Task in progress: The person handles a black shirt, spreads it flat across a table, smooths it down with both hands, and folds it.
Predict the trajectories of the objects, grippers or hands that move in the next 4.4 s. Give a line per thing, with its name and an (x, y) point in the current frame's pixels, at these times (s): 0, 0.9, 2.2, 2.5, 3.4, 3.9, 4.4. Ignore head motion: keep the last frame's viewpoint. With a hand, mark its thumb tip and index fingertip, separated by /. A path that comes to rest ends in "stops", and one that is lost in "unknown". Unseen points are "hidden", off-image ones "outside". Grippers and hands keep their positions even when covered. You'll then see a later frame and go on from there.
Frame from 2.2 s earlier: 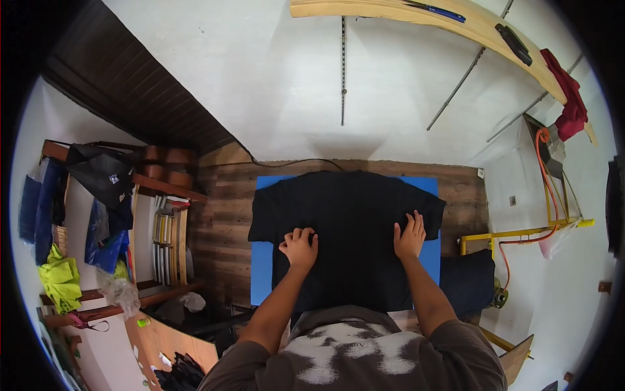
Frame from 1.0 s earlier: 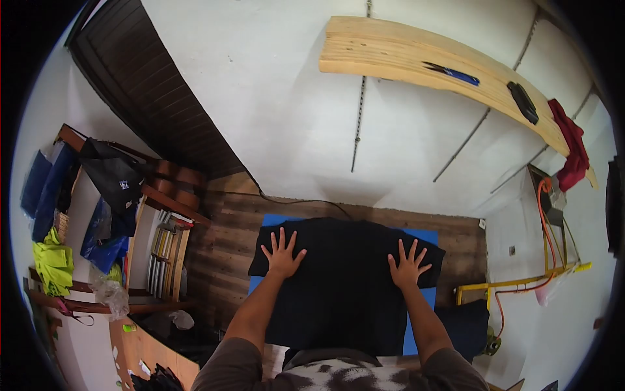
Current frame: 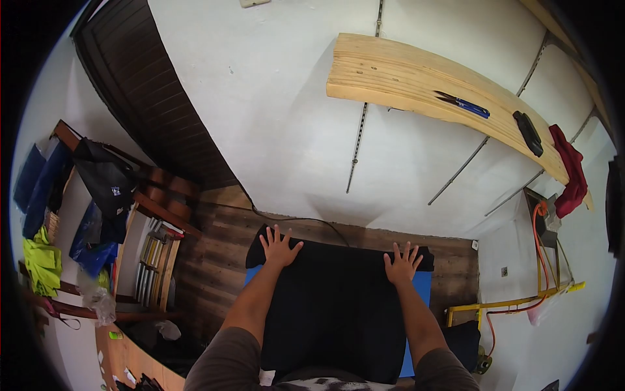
black t-shirt: (337, 305) (335, 304) (317, 308) (318, 314) (323, 319) (331, 308) (334, 308)
left hand: (303, 247)/(291, 230) (321, 281)/(307, 260) (284, 349)/(271, 326) (290, 368)/(286, 344) (281, 365)/(274, 341) (314, 354)/(314, 333) (277, 300)/(263, 281)
right hand: (384, 257)/(395, 244) (347, 282)/(357, 264) (353, 337)/(368, 319) (325, 371)/(329, 350) (359, 367)/(369, 350) (325, 360)/(326, 342) (386, 319)/(399, 301)

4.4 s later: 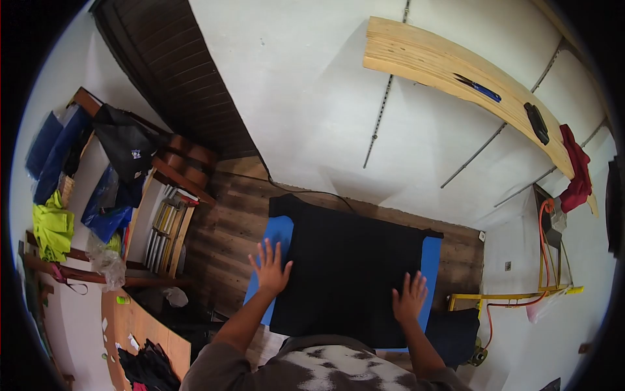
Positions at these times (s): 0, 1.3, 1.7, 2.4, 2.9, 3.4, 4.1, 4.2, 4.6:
black t-shirt: (347, 274) (354, 282) (354, 290) (353, 293) (346, 288) (349, 291) (335, 295) stops
left hand: (292, 263)/(280, 243) (292, 334)/(288, 307) (325, 335)/(327, 313) (311, 305)/(305, 279) (309, 343)/(294, 314) (296, 295)/(290, 275) (285, 322)/(267, 312) (304, 310)/(285, 303) (391, 326)/(395, 310)
right hand: (394, 291)/(408, 274) (394, 341)/(409, 325) (345, 342)/(353, 324) (387, 331)/(409, 319) (382, 331)/(400, 312) (406, 340)/(424, 324) (414, 321)/(427, 312) (416, 321)/(426, 316) (403, 342)/(410, 343)

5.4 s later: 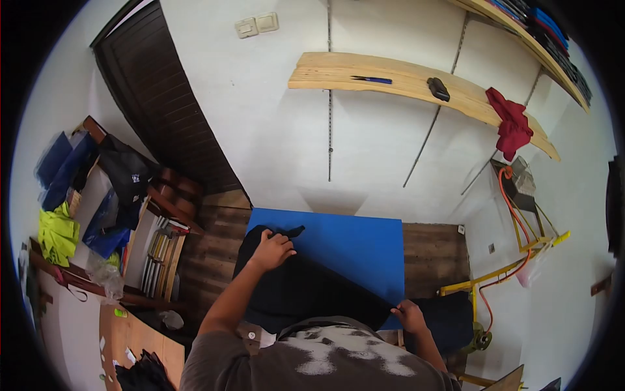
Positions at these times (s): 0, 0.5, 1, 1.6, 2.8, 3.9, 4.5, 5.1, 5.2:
black t-shirt: (303, 288) (300, 296) (294, 297) (287, 297) (290, 296) (282, 299) (283, 302) (286, 298) (285, 297)
left hand: (294, 252)/(289, 249) (325, 275)/(324, 274) (319, 271)/(314, 272) (312, 254)/(304, 260) (297, 250)/(294, 255) (281, 250)/(281, 261) (273, 246)/(278, 263) (271, 244)/(272, 258) (271, 243)/(272, 257)
right hand: (392, 310)/(400, 310) (334, 285)/(339, 268) (316, 276)/(324, 278) (313, 260)/(317, 262) (312, 269)/(318, 278) (308, 275)/(313, 277) (311, 280)/(318, 285) (318, 281)/(328, 287) (318, 279)/(328, 287)

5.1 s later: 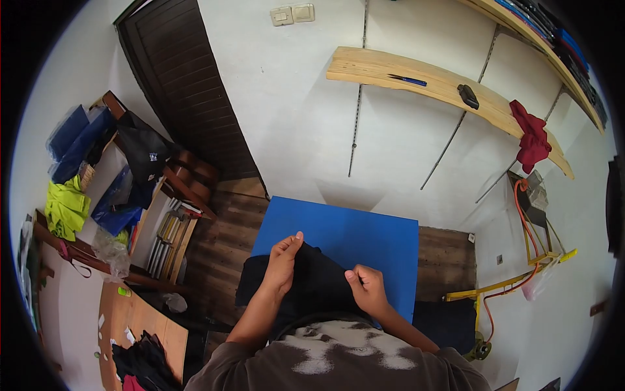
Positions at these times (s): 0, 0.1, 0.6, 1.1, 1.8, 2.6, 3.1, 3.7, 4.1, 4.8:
black t-shirt: (311, 288) (310, 287) (301, 278) (288, 280) (308, 285) (347, 274) (326, 273) (268, 271) (263, 279) (283, 300)
left hand: (301, 232)/(301, 247) (300, 231)/(301, 246) (288, 222)/(287, 236) (271, 221)/(273, 234) (268, 223)/(278, 227) (306, 216)/(311, 224) (287, 205)/(291, 217) (225, 196)/(230, 207) (194, 211)/(201, 217) (196, 241)/(205, 240)
right hand: (344, 273)/(353, 280) (345, 271)/(354, 280) (338, 268)/(347, 277) (330, 275)/(340, 283) (348, 277)/(358, 281) (390, 268)/(397, 273) (378, 272)/(385, 278) (332, 277)/(343, 290) (334, 280)/(349, 287) (361, 285)/(370, 294)

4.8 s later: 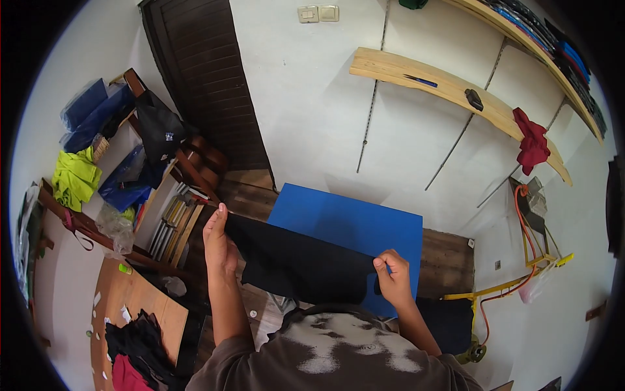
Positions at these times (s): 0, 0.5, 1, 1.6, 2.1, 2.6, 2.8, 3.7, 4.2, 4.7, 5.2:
black t-shirt: (301, 266) (305, 271) (306, 270) (307, 269) (308, 267) (307, 263) (316, 261) (325, 249) (310, 259) stops
left hand: (222, 205)/(230, 206) (221, 212)/(230, 212) (218, 211)/(227, 214) (218, 207)/(230, 210) (221, 207)/(230, 207) (221, 208)/(229, 208) (228, 207)/(235, 206) (265, 193)/(264, 206) (349, 263)/(343, 260) (344, 273)/(343, 268) (349, 278)/(348, 274)
right hand: (374, 257)/(381, 268) (383, 259)/(390, 267) (385, 262)/(393, 272) (386, 260)/(393, 271) (384, 261)/(395, 271) (386, 255)/(394, 261) (393, 251)/(400, 258) (411, 243)/(417, 246) (354, 255)/(348, 274) (450, 215)/(447, 214) unknown

